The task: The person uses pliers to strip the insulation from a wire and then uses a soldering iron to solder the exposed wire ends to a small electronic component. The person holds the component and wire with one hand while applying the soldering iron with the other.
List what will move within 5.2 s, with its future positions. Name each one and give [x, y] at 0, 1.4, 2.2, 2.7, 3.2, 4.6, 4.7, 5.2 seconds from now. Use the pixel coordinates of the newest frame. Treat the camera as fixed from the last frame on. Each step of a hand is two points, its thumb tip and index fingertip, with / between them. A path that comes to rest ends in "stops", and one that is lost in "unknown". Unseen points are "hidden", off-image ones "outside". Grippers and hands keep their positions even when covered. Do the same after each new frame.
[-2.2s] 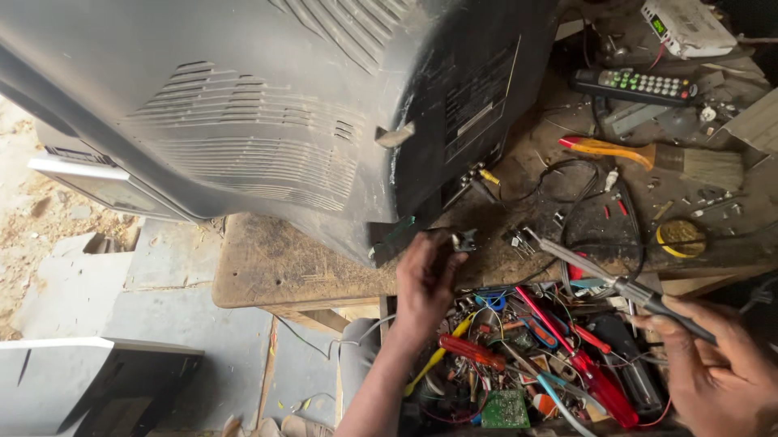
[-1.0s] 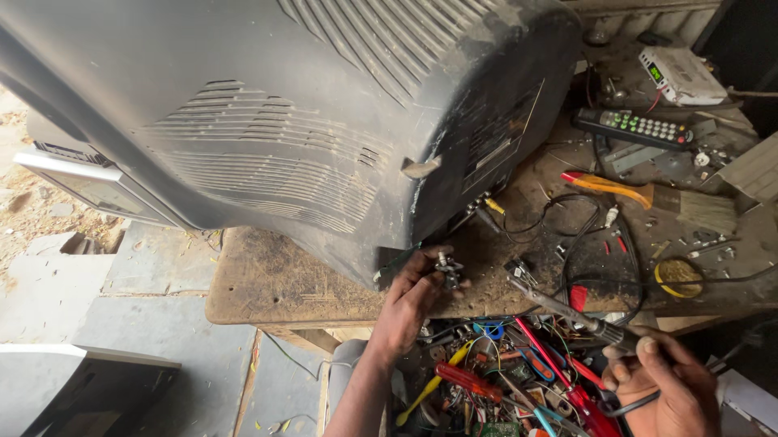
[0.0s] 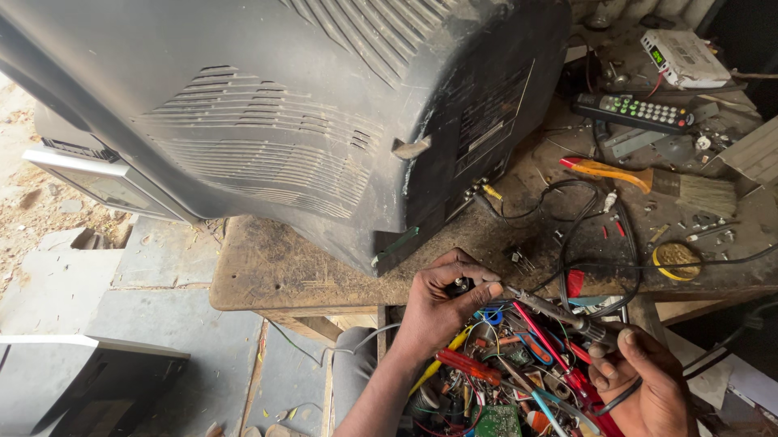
soldering iron with black handle: [587, 327] [608, 336] [592, 351] [594, 352] [606, 332] [582, 269] [582, 271] [586, 284]
small blue and metal electronic component: [462, 285] [472, 292] [483, 297] [487, 300] [495, 304] [491, 272] stops
left hand: [499, 290]/[499, 279] [470, 308]/[482, 262] [475, 305]/[486, 270] [475, 307]/[489, 277] [481, 308]/[499, 289] [477, 275]/[495, 258] stops
right hand: [631, 336]/[621, 333] [656, 345]/[642, 354] [646, 367]/[629, 353] [647, 367]/[629, 350] [664, 342]/[643, 322] [622, 266]/[608, 250] [628, 269]/[616, 253] [628, 290]/[616, 269]

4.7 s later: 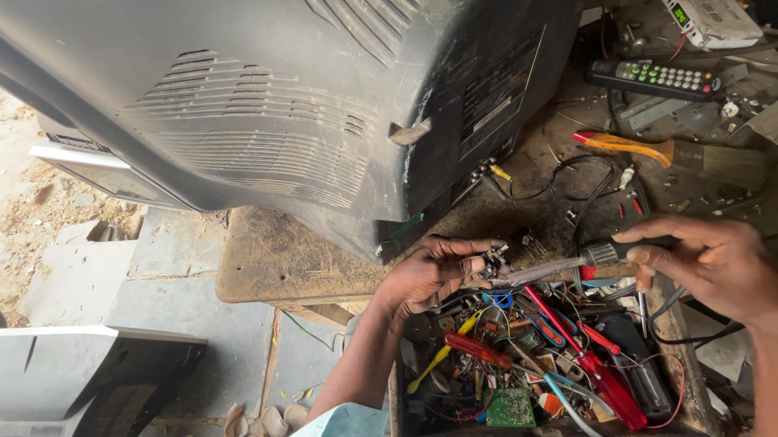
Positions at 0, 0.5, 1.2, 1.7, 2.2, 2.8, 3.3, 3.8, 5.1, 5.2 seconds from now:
soldering iron with black handle: [590, 256] [594, 270] [593, 279] [586, 276] [594, 267] [641, 260] [638, 296] [604, 303] [591, 297] [590, 297]
small blue and metal electronic component: [495, 261] [492, 259] [492, 257] [489, 253] [489, 238] [473, 235] [467, 243] [468, 248] [475, 251] [475, 251]
left hand: [481, 264]/[500, 245] [477, 260]/[495, 242] [477, 261]/[493, 241] [480, 261]/[493, 239] [482, 250]/[489, 227] [464, 266]/[473, 231] [464, 259]/[462, 231] [466, 264]/[464, 238] stops
right hand: [638, 253]/[625, 237] [637, 275]/[626, 254] [639, 287]/[631, 265] [629, 285]/[621, 257] [634, 284]/[627, 257] [677, 287]/[681, 263] [686, 317]/[675, 296] [649, 323]/[640, 305] [635, 320]/[623, 303] [635, 320]/[623, 303]

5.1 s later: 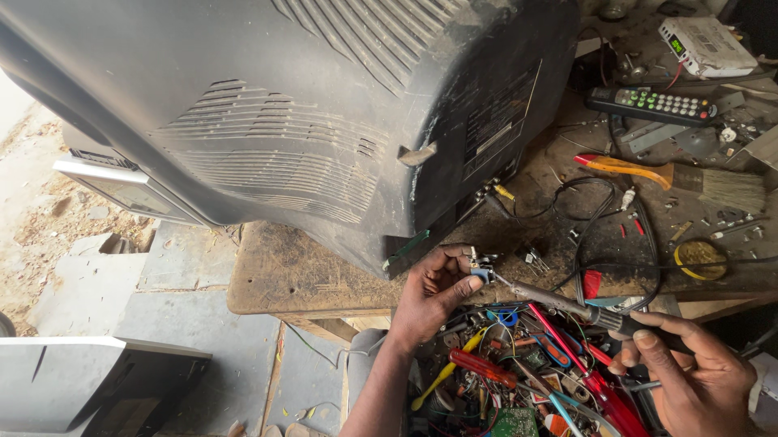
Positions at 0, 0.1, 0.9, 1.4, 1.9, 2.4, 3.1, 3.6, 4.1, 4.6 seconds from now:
soldering iron with black handle: [599, 316] [599, 316] [616, 315] outside outside outside [767, 228] stops
small blue and metal electronic component: [483, 267] [482, 267] [479, 265] [467, 260] [471, 259] [469, 258] [475, 259] [485, 270] [537, 344] [543, 355]
left hand: [479, 283]/[476, 256] [479, 283]/[476, 256] [474, 283]/[468, 258] [464, 277]/[460, 253] [468, 276]/[463, 249] [467, 274]/[461, 250] [469, 274]/[467, 249] [477, 285]/[477, 256] [528, 361]/[530, 317] [537, 368]/[540, 338]
right hand: [645, 340]/[633, 322] [644, 340]/[633, 322] [652, 340]/[643, 320] outside outside outside [745, 273]/[756, 268] [564, 378]/[575, 362] [548, 368]/[561, 326] [559, 372]/[563, 347]

